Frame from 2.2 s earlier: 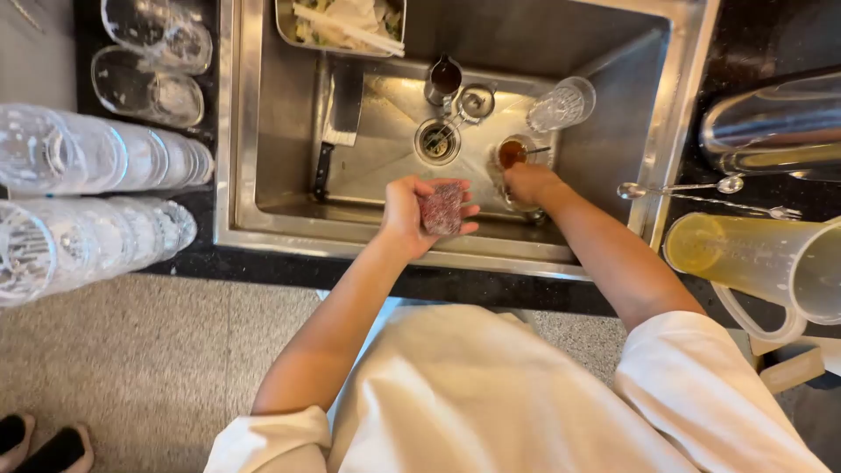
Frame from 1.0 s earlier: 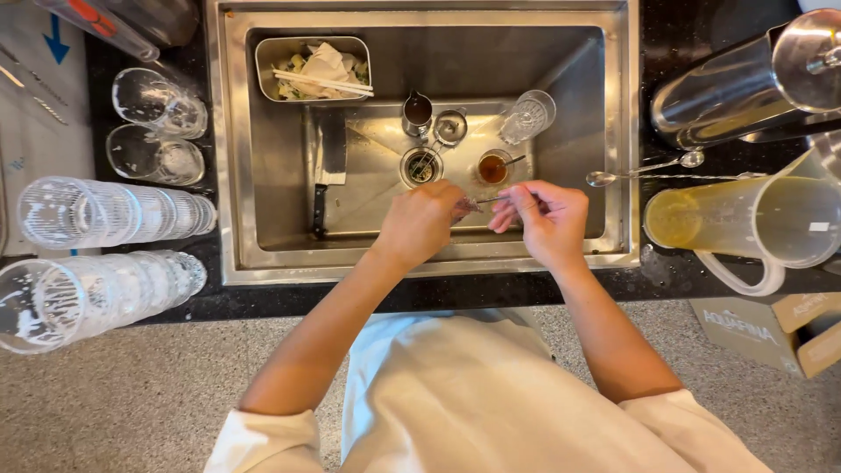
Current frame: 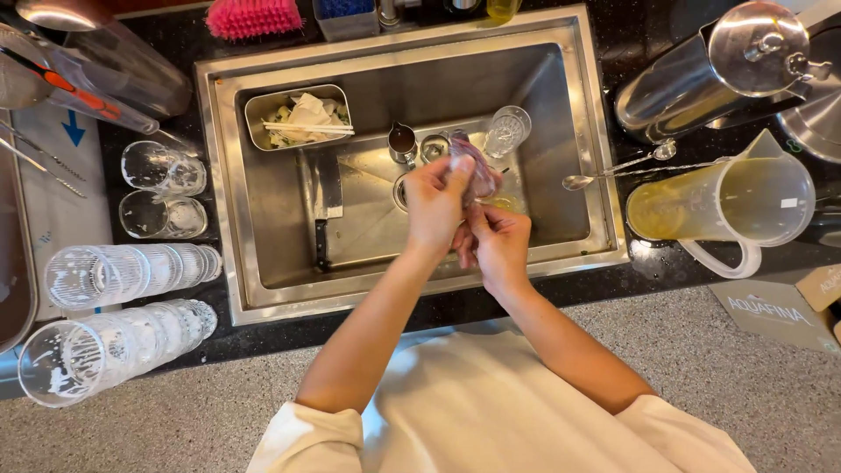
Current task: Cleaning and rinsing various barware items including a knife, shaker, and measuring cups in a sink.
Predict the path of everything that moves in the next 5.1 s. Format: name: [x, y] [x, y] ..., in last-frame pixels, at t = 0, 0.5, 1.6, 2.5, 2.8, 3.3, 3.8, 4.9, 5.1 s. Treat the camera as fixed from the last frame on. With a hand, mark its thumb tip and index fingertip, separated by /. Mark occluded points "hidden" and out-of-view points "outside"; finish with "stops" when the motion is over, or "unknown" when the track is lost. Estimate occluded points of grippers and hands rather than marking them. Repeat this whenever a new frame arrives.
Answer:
purple scouring sponge: [478, 168] [492, 219] [638, 151] [406, 185] [388, 206] [364, 220] [422, 191] [424, 186] [451, 194]
small spoon with golden handle: [469, 177] [500, 199] [644, 172] [633, 184] stops
small silver spoon: [499, 173] [499, 173] [499, 173] [499, 173] [492, 178] [479, 188] [460, 201] [445, 208] [439, 169]
left hand: [468, 159]/[484, 170] [490, 218]/[485, 219] [643, 154]/[625, 154] [385, 168]/[406, 166] [366, 193]/[387, 193] [344, 207]/[362, 207] [420, 190]/[416, 176] [420, 171]/[424, 168] [452, 185]/[454, 186]
right hand: [473, 204]/[457, 223] [507, 182]/[491, 189] [607, 205]/[586, 195] [512, 203]/[503, 198] [494, 186]/[501, 157] [492, 196]/[495, 179] [484, 199]/[481, 199] [452, 223]/[446, 231] [452, 214]/[446, 224]

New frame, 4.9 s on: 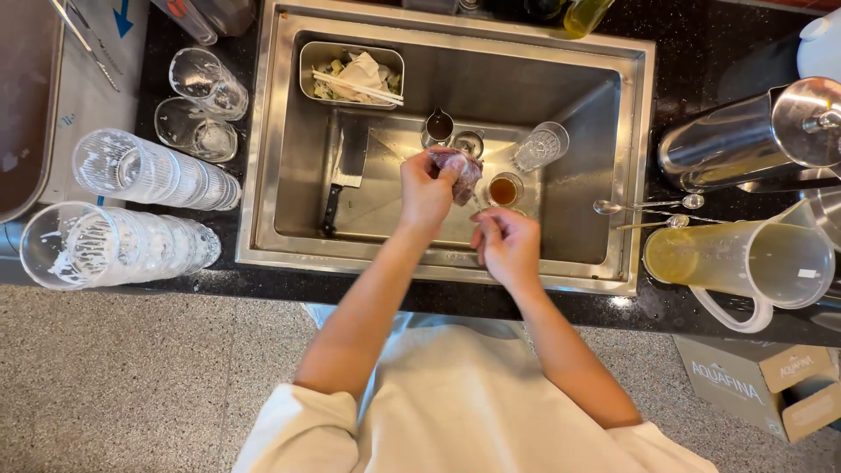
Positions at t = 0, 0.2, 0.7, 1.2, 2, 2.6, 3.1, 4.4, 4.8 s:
purple scouring sponge: [461, 175] [487, 188] [489, 173] [544, 215] [671, 198] [355, 182] [299, 236] [434, 185] [495, 203]
cleaver with black handle: [346, 167] [346, 167] [346, 167] [346, 167] [346, 167] [346, 167] [353, 179] [432, 169] [462, 170]
small silver spoon: [478, 200] [483, 161] [486, 168] [576, 204] [682, 209] [658, 194] stops
left hand: [461, 159]/[465, 157] [491, 179]/[491, 181] [495, 163]/[496, 169] [551, 218]/[546, 212] [677, 209]/[677, 196] [345, 168]/[349, 167] [291, 227]/[294, 220] [444, 192]/[443, 151] [485, 259]/[496, 208]
right hand: [478, 217]/[469, 223] [480, 208]/[472, 217] [490, 211]/[480, 220] [594, 188]/[577, 181] [611, 249]/[609, 245] [386, 186]/[381, 193] [333, 196]/[352, 198] [469, 246]/[477, 246] [492, 256]/[499, 253]

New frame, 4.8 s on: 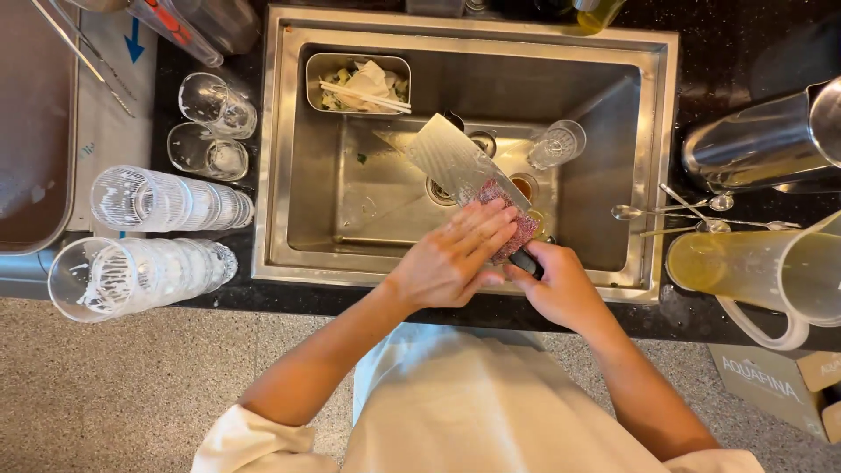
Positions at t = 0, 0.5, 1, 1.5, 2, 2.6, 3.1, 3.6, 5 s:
purple scouring sponge: [510, 221] [474, 189] [489, 212] [446, 160] [492, 193] [446, 177] [465, 190] [498, 212] [480, 187]
cleaver with black handle: [476, 181] [477, 193] [466, 206] [485, 218] [478, 204] [479, 215] [473, 194] [477, 193] [496, 165]
left hand: [500, 278]/[510, 226] [492, 269]/[487, 186] [507, 288]/[500, 206] [458, 216]/[435, 149] [501, 270]/[501, 189] [433, 207]/[454, 189] [445, 197]/[464, 176] [492, 301]/[503, 226] [495, 278]/[484, 195]
right hand: [508, 271]/[515, 266] [508, 271]/[516, 266] [506, 279]/[514, 273] [514, 288]/[519, 283] [514, 280]/[523, 273] [498, 276]/[505, 271] [524, 249]/[504, 263] [535, 241]/[515, 266] [548, 228]/[529, 252]

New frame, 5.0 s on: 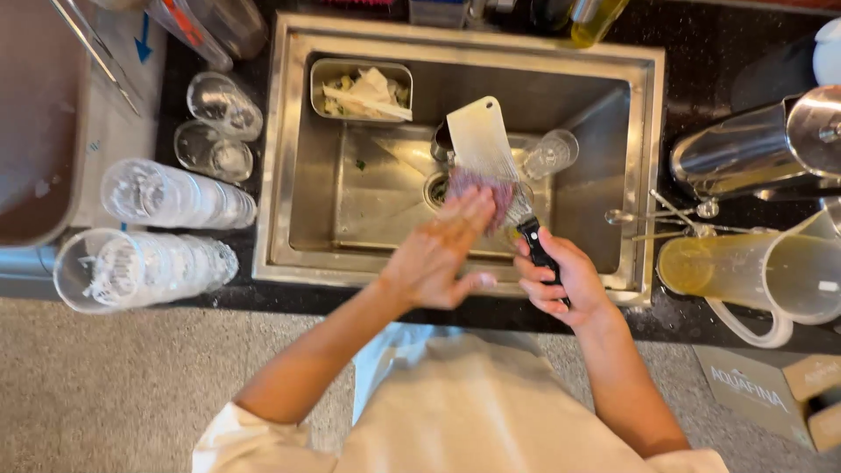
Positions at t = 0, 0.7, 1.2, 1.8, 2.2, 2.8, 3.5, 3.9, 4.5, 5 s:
purple scouring sponge: [480, 194] [471, 180] [505, 207] [443, 166] [371, 207] [242, 305] [359, 321] [453, 333] stops
cleaver with black handle: [495, 173] [497, 185] [486, 193] [487, 192] [484, 192] [387, 215] [565, 168] [544, 163] [538, 157] [536, 146]
metal faucet handle: hidden [505, 4] [505, 4] [505, 4] [505, 4] [505, 4] [505, 4] outside outside outside
left hand: [495, 281]/[485, 201] [496, 253]/[478, 183] [517, 293]/[516, 222] [467, 198]/[470, 179] [400, 223]/[404, 206] [335, 319]/[329, 305] [540, 65]/[531, 59] [556, 12]/[554, 1] [542, 38]/[540, 24] [531, 38]/[540, 25]
right hand: [545, 234]/[527, 257] [541, 234]/[530, 259] [536, 245]/[524, 270] [533, 240]/[523, 267] [519, 240]/[508, 260] [432, 272]/[448, 270] [560, 235]/[569, 232] [549, 226]/[560, 219] [545, 213]/[555, 209] [543, 206]/[554, 200]

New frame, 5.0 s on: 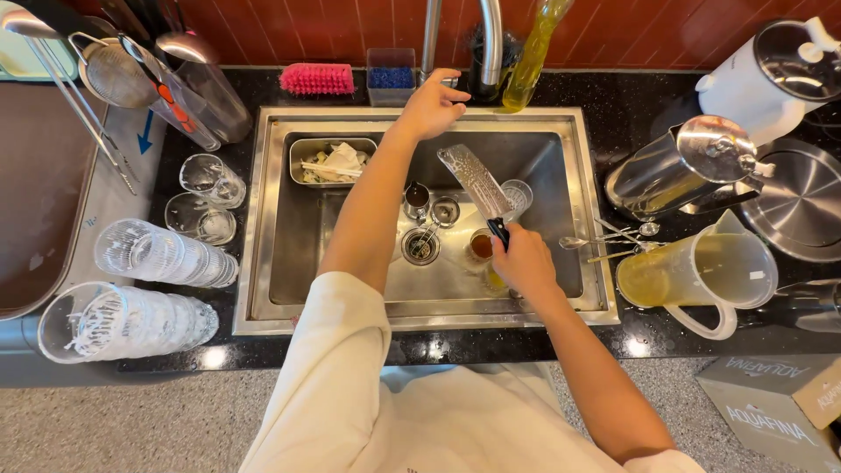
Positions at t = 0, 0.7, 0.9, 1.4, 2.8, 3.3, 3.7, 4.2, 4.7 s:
cleaver with black handle: [480, 189] [469, 190] [476, 196] [480, 197] [474, 200] [463, 197] [464, 199] [479, 206] [475, 211]
left hand: [462, 108]/[468, 99] [466, 210]/[470, 179] [473, 223]/[476, 191] [497, 199]/[465, 169] [448, 199]/[446, 178] [463, 227]/[462, 189] [462, 226]/[453, 188] [471, 211]/[453, 174] [470, 216]/[460, 188]
right hand: [494, 239]/[504, 233] [488, 240]/[495, 229] [491, 242]/[499, 235] [492, 246]/[501, 242] [490, 245]/[497, 234] [485, 245]/[490, 227] [486, 248]/[492, 233] [494, 253]/[503, 237] [488, 252]/[492, 257]

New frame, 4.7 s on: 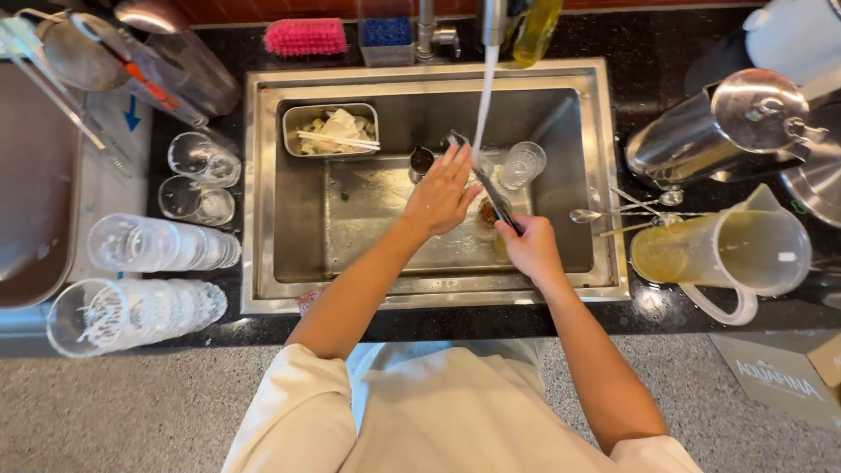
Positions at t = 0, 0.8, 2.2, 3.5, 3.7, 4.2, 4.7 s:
cleaver with black handle: [484, 181] [464, 156] [439, 179] [485, 158] [471, 168] [455, 195] [486, 176]
left hand: [478, 188]/[468, 157] [479, 237]/[477, 270] [439, 239]/[445, 246] [451, 229]/[454, 236] [444, 233]/[446, 241] [429, 247]/[419, 241] [458, 255]/[448, 220]
right hand: [498, 226]/[502, 230] [493, 198]/[476, 206] [480, 119]/[480, 152] [485, 169]/[506, 133] [479, 169]/[500, 137] [471, 203]/[457, 216] [461, 211]/[451, 216]

